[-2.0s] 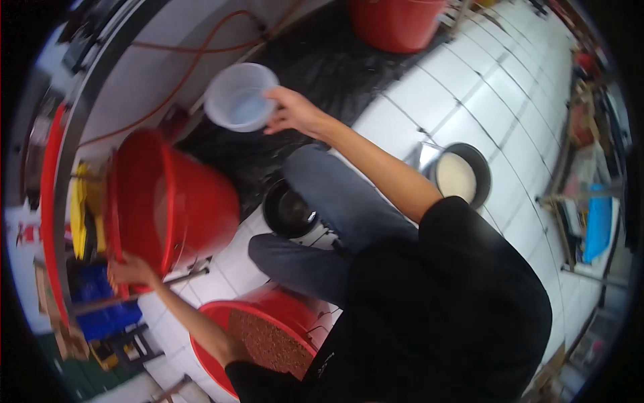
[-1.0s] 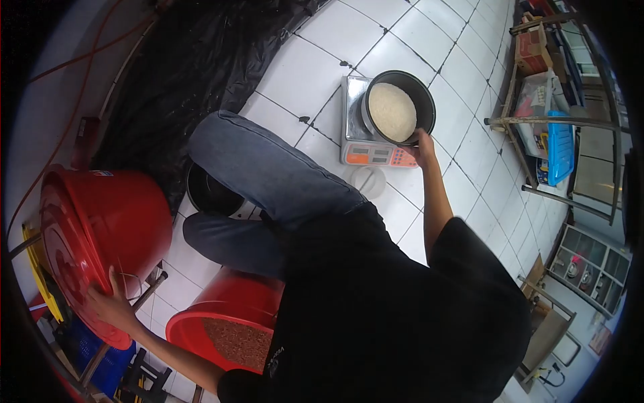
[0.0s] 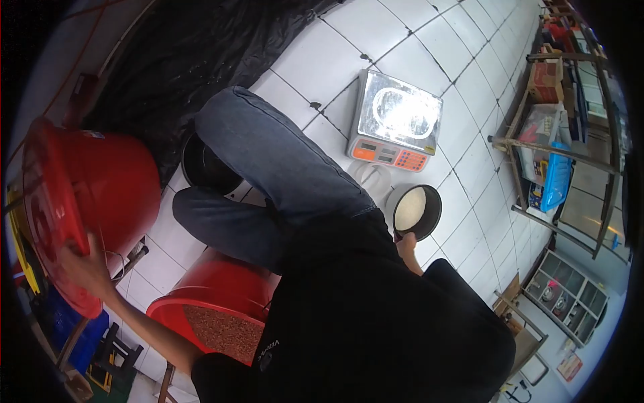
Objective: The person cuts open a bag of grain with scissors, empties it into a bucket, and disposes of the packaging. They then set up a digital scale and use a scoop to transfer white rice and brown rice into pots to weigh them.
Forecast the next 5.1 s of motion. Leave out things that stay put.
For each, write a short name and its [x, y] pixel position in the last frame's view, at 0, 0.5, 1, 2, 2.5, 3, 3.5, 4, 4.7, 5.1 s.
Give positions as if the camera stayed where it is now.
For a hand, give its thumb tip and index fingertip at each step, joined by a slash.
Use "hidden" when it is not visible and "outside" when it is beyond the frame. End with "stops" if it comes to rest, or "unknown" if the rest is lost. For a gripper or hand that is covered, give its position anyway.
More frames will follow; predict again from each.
clear plastic scoop cup: [372, 181] [372, 181] [372, 181] [370, 180] [367, 179] [350, 155] [382, 176] [385, 175] [277, 77] [162, 259]
dark pot for brown rice: [208, 164] [192, 157] [334, 96] [416, 92] stops
digital scale: [395, 121] [395, 121] [395, 121] [395, 121] [392, 123] [392, 108] [380, 102] stops
round red bucket lid: [55, 217] [57, 216] [55, 215] [53, 213] [52, 212] [53, 212] [52, 210] [57, 213] [73, 244] [62, 227]
left hand: [84, 230]/[70, 243] [85, 229]/[73, 240] [85, 230]/[72, 243] [83, 229]/[71, 241] [83, 228]/[72, 242] [83, 227]/[72, 241] [84, 226]/[73, 241] [88, 234]/[76, 249] [93, 247]/[75, 249] [120, 334]/[99, 332]
right hand: [405, 231]/[402, 229] [249, 141]/[247, 128] [370, 118]/[370, 115] [381, 185]/[387, 183] [374, 173]/[371, 163] [354, 143]/[352, 140] [389, 167]/[388, 163] [391, 166]/[390, 163] [306, 73]/[297, 56] [149, 230]/[155, 239]

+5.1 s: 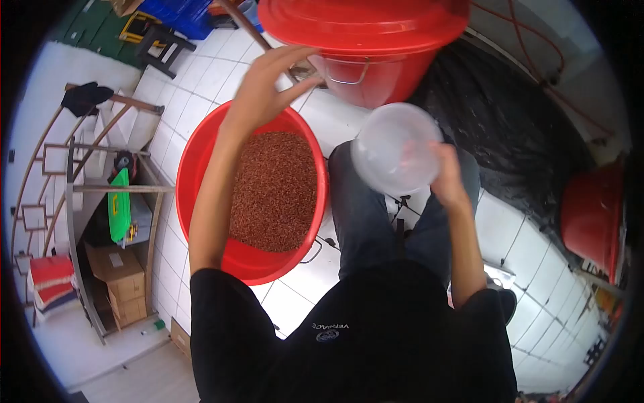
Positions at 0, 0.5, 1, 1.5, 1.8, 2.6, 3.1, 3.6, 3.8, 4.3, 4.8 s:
clear plastic scoop cup: [396, 149] [233, 156] [277, 219] [223, 172] [229, 167] [531, 281] [492, 333] [499, 325] [505, 337] [236, 180] [255, 188]
red bucket of brown rice: [254, 191] [258, 191] [254, 186] [255, 186] [251, 184] [250, 179] [251, 181] [246, 180] [245, 183] [258, 187] [264, 189]
left hand: [316, 81]/[313, 49] [180, 192]/[178, 202] [180, 185]/[173, 191] [177, 187]/[174, 196] [179, 186]/[176, 194] [182, 177]/[179, 179] [190, 170]/[185, 170] [187, 173]/[183, 171] [186, 176]/[182, 174] [181, 187]/[180, 187] [177, 185]/[176, 196]
right hand: [432, 144]/[409, 140] [234, 168]/[227, 156] [272, 219]/[276, 215] [231, 175]/[240, 154] [236, 168]/[264, 131] [530, 304]/[530, 287] [493, 339]/[489, 354] [486, 322]/[507, 326] [505, 333]/[506, 355] [246, 186]/[237, 142] [266, 188]/[247, 187]

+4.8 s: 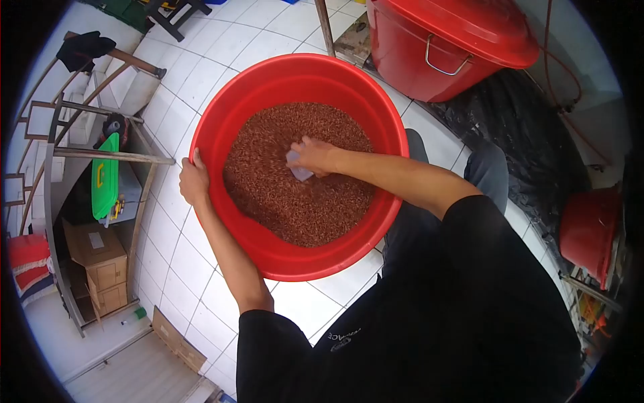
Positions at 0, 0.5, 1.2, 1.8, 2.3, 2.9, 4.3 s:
clear plastic scoop cup: [300, 164] [326, 187] [361, 107] [537, 302] [513, 325] [510, 333] [320, 158]
red bucket of brown rice: [299, 167] [288, 169] [293, 164] [277, 159] [275, 158] [274, 159] [283, 181]
right hand: [314, 165]/[288, 162] [336, 174]/[318, 146] [395, 119]/[398, 87] [534, 313]/[537, 319] [506, 321]/[517, 337] [511, 334]/[509, 355] [304, 186]/[291, 171]

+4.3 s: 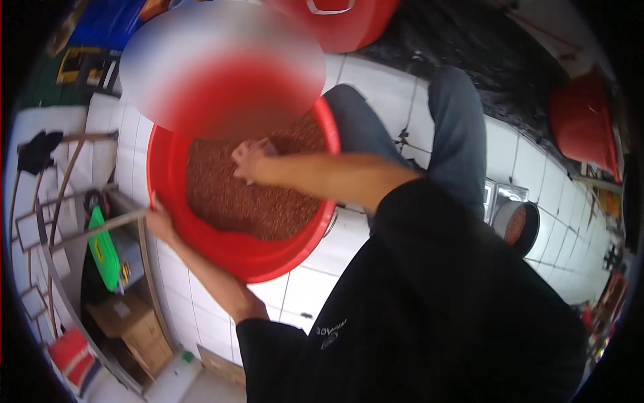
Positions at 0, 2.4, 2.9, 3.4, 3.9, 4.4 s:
clear plastic scoop cup: [264, 151] hidden [554, 193] [548, 155] [545, 250] [558, 230]
red bucket of brown rice: [243, 186] hidden [229, 171] stops

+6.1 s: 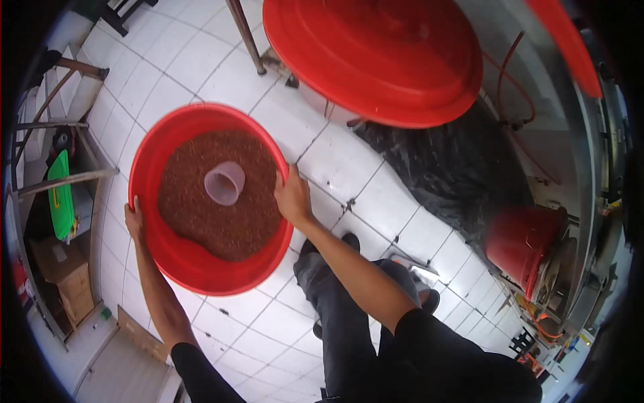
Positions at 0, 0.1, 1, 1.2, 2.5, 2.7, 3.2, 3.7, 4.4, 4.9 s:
clear plastic scoop cup: [224, 183] [228, 183] [385, 238] [417, 240] [428, 245] [432, 251] [439, 260] [495, 267] [509, 192] hidden
red bucket of brown rice: [211, 199] [219, 200] [406, 266] [451, 267] [463, 273] [466, 282] [471, 290] [531, 289] [548, 251] [549, 255]
left hand: [135, 196]/[133, 205] [140, 206]/[137, 213] [287, 234]/[297, 232] [335, 208]/[336, 211] [401, 148]/[385, 144] [421, 169]/[403, 175] [438, 193]/[414, 190] [512, 188]/[494, 169] [476, 66]/[459, 55] [475, 78]/[457, 65]
right hand: [280, 173]/[288, 172] [280, 164]/[288, 163] [442, 229]/[446, 234] [461, 244]/[457, 249] [424, 323]/[412, 326] [418, 323]/[405, 326] [414, 338]/[400, 335] [454, 369]/[442, 370] [489, 276]/[476, 269] [499, 272]/[489, 264]

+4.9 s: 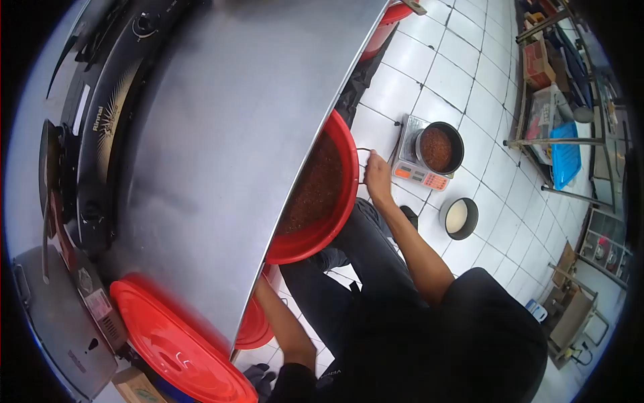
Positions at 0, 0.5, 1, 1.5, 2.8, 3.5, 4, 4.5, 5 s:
red bucket of brown rice: [317, 191] [322, 171] [317, 177] [301, 208] stops
round red bucket lid: [179, 348] [179, 348] [179, 348] [179, 348] hidden [403, 187] [325, 198] [289, 153] [300, 146]
left hand: [221, 261]/[218, 262] [230, 260]/[226, 261] [239, 258]/[236, 261] [370, 302]/[366, 293] unknown
right hand: [371, 152]/[364, 168] [327, 95]/[328, 106] [338, 120]/[335, 135] [413, 218]/[413, 211] unknown

